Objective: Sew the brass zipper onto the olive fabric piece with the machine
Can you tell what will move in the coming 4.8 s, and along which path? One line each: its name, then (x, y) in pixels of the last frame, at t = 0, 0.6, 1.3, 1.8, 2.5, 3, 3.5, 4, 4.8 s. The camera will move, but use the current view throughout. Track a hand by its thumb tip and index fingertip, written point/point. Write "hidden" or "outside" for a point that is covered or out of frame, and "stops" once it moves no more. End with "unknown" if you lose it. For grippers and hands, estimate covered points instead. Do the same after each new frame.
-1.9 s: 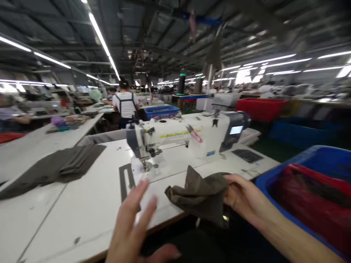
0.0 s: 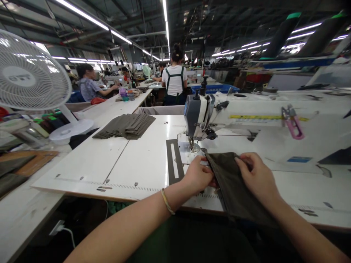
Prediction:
olive fabric piece with brass zipper: (233, 186) (219, 170) (221, 176) (221, 173) (216, 175) (219, 178) (222, 179) (223, 168) (225, 166)
slotted olive fabric strip: (174, 160) (174, 160) (174, 160) (174, 160) (178, 179) (178, 179) (194, 180) (197, 177) (197, 173)
left hand: (211, 175)/(210, 162) (213, 202)/(201, 163) (207, 194)/(198, 153) (197, 178)/(193, 175) (172, 197)/(179, 175) (170, 161)/(179, 161) (190, 164)/(193, 162) (192, 162)/(195, 161) (192, 162)/(195, 159)
right hand: (241, 158)/(243, 158) (228, 152)/(227, 153) (206, 166)/(204, 151) (201, 170)/(195, 157) (199, 170)/(192, 156) (201, 164)/(195, 154) (204, 169)/(195, 156) (204, 168)/(193, 153) (202, 169)/(194, 152)

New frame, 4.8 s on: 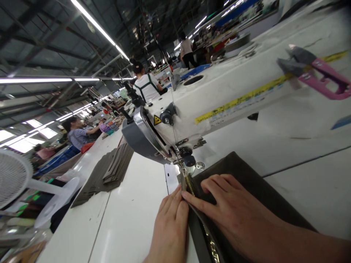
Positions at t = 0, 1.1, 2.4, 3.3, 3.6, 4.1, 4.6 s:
olive fabric piece with brass zipper: (241, 197) (245, 201) (224, 181) (221, 179) (224, 181) (226, 177) (226, 190)
slotted olive fabric strip: (203, 226) (199, 231) (208, 205) (205, 203) (207, 205) (204, 203) (202, 209)
left hand: (187, 212)/(192, 200) (184, 213)/(194, 200) (187, 188)/(190, 180) (190, 189)/(193, 183) (189, 190)/(193, 183) (188, 188)/(191, 182) (188, 201)/(194, 191)
right hand: (208, 212)/(183, 192) (205, 211)/(185, 190) (206, 187)/(189, 176) (208, 192)/(185, 176) (208, 191)/(191, 179) (205, 189)/(188, 178) (211, 241)/(197, 223)

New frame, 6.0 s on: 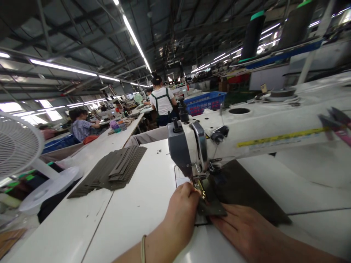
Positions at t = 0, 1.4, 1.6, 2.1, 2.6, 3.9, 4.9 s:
olive fabric piece with brass zipper: (241, 191) (237, 189) (237, 188) (239, 192) (236, 191) (233, 180) (230, 175)
slotted olive fabric strip: (208, 196) (213, 201) (214, 200) (214, 201) (213, 203) (206, 193) (203, 187)
left hand: (196, 198)/(201, 197) (200, 211)/(208, 202) (202, 209)/(209, 202) (201, 210)/(209, 203) (201, 215)/(208, 203) (197, 203)/(202, 202) (197, 194)/(198, 196)
right hand: (220, 222)/(209, 226) (211, 188)/(213, 193) (210, 184)/(212, 189) (211, 182)/(213, 185) unknown

